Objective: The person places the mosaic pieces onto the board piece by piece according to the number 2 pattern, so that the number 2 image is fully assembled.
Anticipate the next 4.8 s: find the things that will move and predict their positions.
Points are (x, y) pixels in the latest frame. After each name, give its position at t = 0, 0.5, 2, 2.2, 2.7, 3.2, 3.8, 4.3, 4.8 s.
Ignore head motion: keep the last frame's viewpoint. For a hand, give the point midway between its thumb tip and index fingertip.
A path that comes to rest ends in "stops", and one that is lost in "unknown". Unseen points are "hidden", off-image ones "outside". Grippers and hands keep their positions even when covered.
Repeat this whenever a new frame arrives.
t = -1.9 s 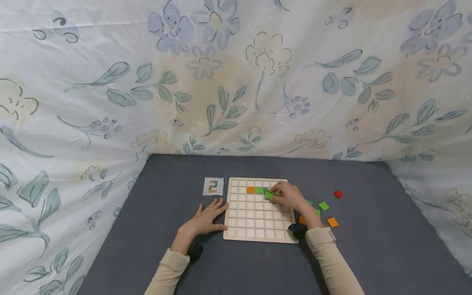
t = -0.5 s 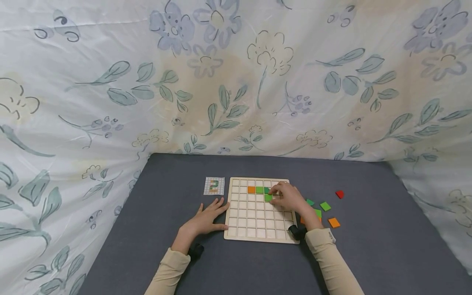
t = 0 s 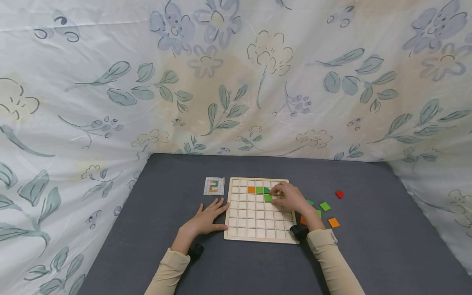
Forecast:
right hand: (272, 199) (279, 199) (305, 198) (308, 198) (317, 199) (324, 199) (330, 199) (323, 199) (312, 203)

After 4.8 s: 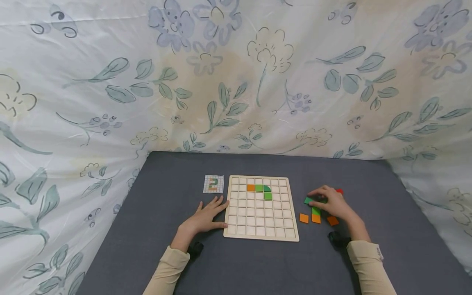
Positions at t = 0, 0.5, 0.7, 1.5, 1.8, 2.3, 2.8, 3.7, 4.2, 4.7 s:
dark green quarter-circle tile: (308, 201) (309, 201) (308, 201) (301, 197) (296, 197) (283, 199) (274, 202) (268, 203) stops
right hand: (311, 201) (309, 202) (309, 201) (302, 199) (297, 198) (284, 200) (274, 203) stops

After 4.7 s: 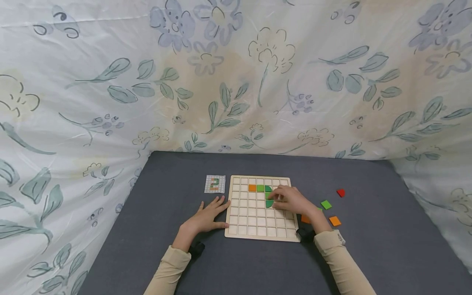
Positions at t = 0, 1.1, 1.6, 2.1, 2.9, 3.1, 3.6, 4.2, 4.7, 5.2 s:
light green square tile: (326, 205) (326, 205) (326, 205) (326, 205) (326, 205) (326, 205) (326, 205) (325, 204) (319, 200) (309, 196)
right hand: (272, 203) (291, 201) (301, 200) (312, 200) (324, 204) (328, 205) (330, 206) (330, 205) (323, 201) (313, 198)

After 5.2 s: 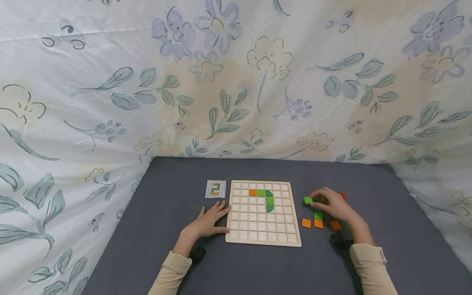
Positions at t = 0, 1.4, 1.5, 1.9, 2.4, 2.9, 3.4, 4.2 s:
light green square tile: (308, 200) (279, 199) (277, 199) (271, 200) (264, 204) (262, 207) stops
right hand: (313, 202) (283, 200) (281, 201) (275, 203) (267, 206) (264, 209) (264, 210) (276, 204)

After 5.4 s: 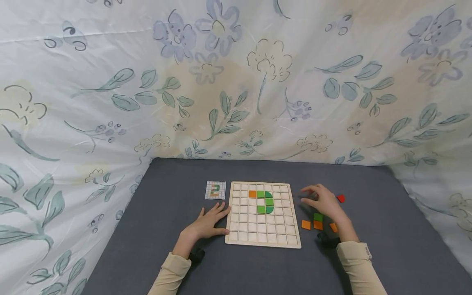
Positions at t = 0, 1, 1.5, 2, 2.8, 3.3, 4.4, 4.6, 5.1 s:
red quarter-circle tile: (341, 198) (341, 198) (341, 198) (341, 198) (340, 198) (339, 197) (320, 191) (315, 191) (306, 191)
right hand: (304, 197) (327, 194) (337, 197) (345, 198) (344, 200) (342, 199) (321, 192) (317, 192) (307, 192)

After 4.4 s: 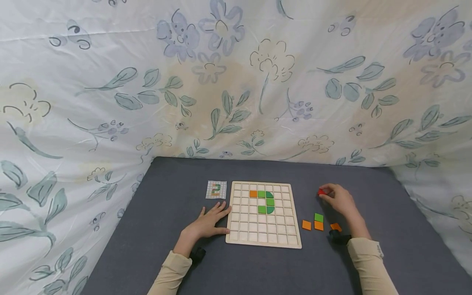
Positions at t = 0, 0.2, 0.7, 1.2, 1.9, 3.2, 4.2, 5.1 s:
red quarter-circle tile: (322, 192) (317, 191) (307, 191) (296, 192) (280, 195) (260, 202) (253, 208) (253, 208)
right hand: (322, 193) (318, 192) (308, 192) (297, 193) (280, 196) (259, 204) (253, 210) (252, 211)

